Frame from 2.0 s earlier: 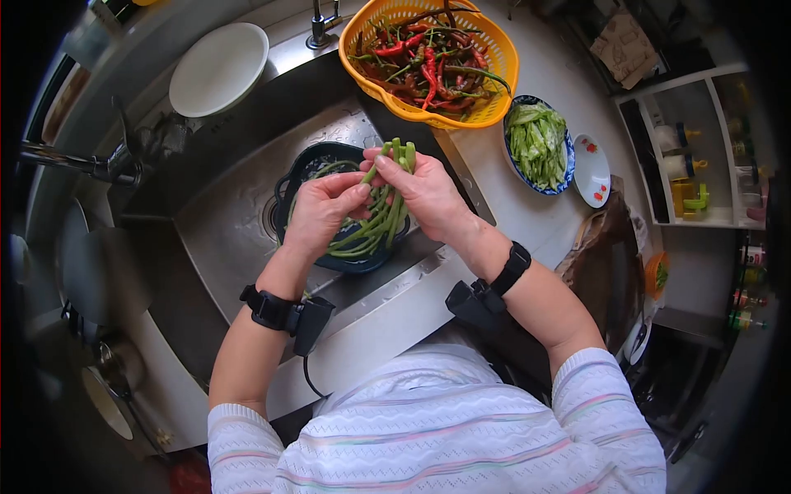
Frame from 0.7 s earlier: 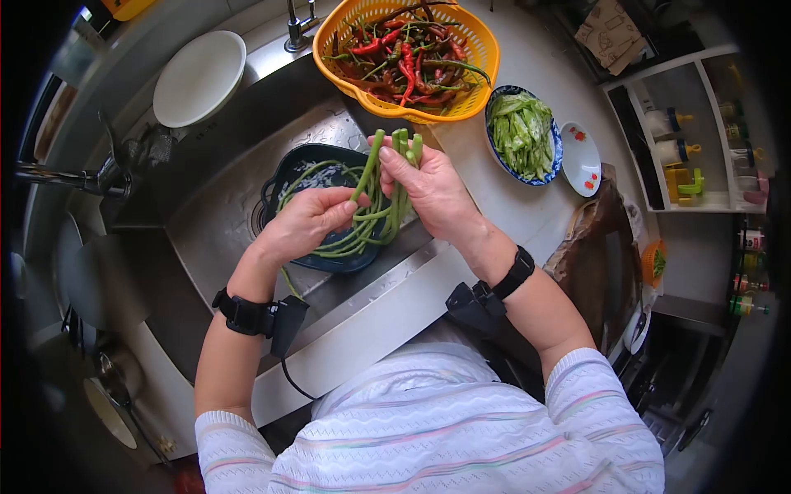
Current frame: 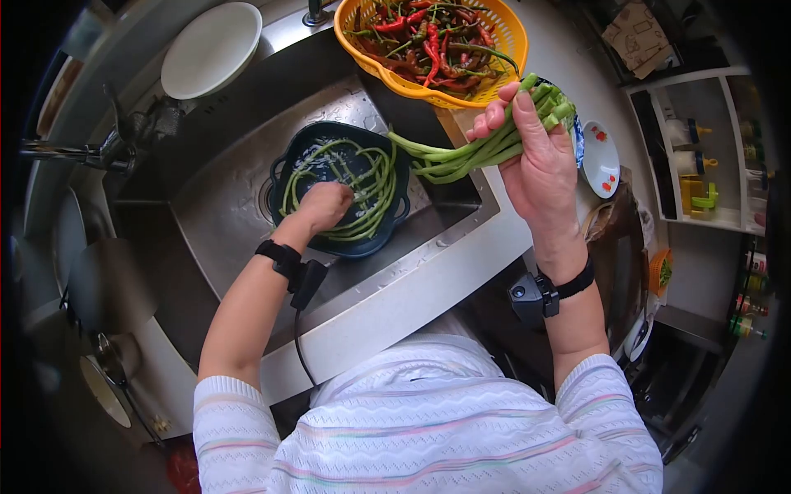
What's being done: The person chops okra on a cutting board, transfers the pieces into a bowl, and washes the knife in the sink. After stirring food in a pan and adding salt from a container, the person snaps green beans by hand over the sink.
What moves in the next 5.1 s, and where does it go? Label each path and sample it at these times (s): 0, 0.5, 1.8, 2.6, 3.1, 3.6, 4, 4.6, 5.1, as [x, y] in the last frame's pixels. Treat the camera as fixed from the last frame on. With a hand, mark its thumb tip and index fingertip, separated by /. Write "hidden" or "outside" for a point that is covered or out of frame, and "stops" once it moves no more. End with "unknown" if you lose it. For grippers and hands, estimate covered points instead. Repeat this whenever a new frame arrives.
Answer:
bunch of long green beans: [497, 143] [493, 151] [403, 174] [419, 173] [361, 197] [351, 198] [389, 187] [385, 181] [363, 191]
long green bean: hidden hidden hidden [331, 200] [322, 183] hidden hidden hidden hidden
long green bean: hidden hidden hidden [283, 262] [283, 262] [283, 262] [283, 262] [275, 227] [342, 164]
left hand: [349, 203]/[350, 198] [361, 195]/[361, 195] [314, 156]/[333, 156] [316, 215]/[313, 214] [320, 184]/[325, 181] [296, 182]/[303, 181] [278, 273]/[291, 261] [283, 232]/[287, 217] [346, 182]/[344, 146]
right hand: [530, 95]/[503, 93] [507, 105]/[484, 103] [403, 143]/[386, 137] [413, 139]/[396, 137] [333, 192]/[326, 188] [330, 199]/[327, 196] [371, 170]/[366, 174] [366, 177]/[356, 172] [344, 171]/[330, 167]

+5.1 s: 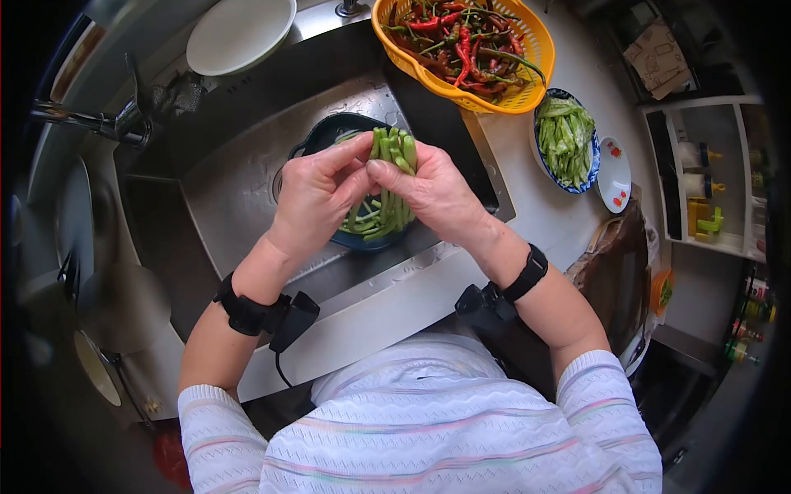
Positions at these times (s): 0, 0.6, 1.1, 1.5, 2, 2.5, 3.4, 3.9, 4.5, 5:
bunch of long green beans: [392, 183] [466, 156] [441, 169] [380, 204] [381, 201] [404, 187] [435, 162] [506, 157] [459, 168] [442, 176]
long green bean: hidden hidden [344, 181] [329, 205] [351, 206] hidden hidden hidden hidden hidden
long green bean: hidden hidden [338, 166] [329, 157] [330, 200] [366, 166] hidden hidden hidden hidden
long green bean: hidden hidden hidden hidden hidden hidden hidden [373, 210] [391, 153] [424, 164]
left hand: [375, 173]/[375, 137] [343, 228]/[348, 219] [351, 174]/[356, 162] [339, 161]/[344, 143] [346, 170]/[358, 167] [366, 170]/[382, 180] [375, 197]/[365, 196] [352, 213]/[355, 211] [386, 177]/[398, 168] [405, 189]/[409, 178]
right hand: [376, 161]/[362, 156] [466, 121]/[446, 125] [425, 151]/[421, 149] [357, 216]/[344, 192] [355, 214]/[348, 193] [392, 167]/[381, 155] [447, 121]/[430, 121] [530, 112]/[511, 108] [460, 129]/[447, 124] [443, 142]/[435, 136]

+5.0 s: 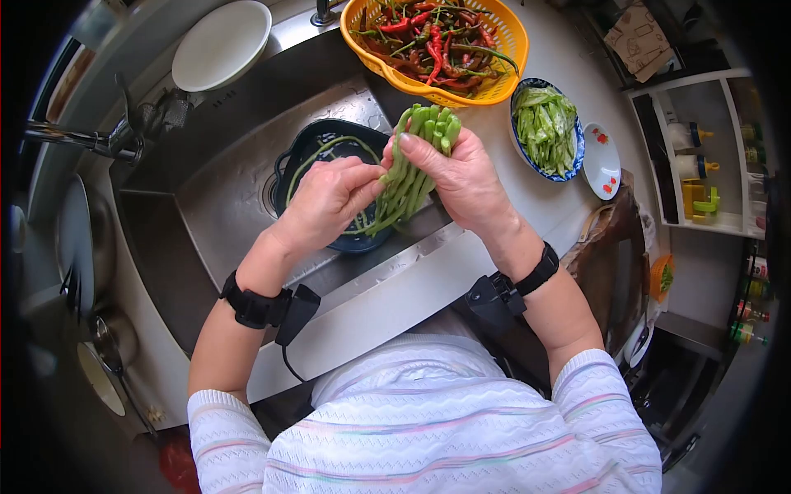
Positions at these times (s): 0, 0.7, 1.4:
bunch of long green beans: [412, 170] [503, 149] [525, 146]
left hand: [378, 186]/[382, 176] [338, 172]/[348, 142] [365, 202]/[374, 194]
right hand: [407, 136]/[400, 131] [533, 112]/[511, 108] [549, 116]/[526, 114]

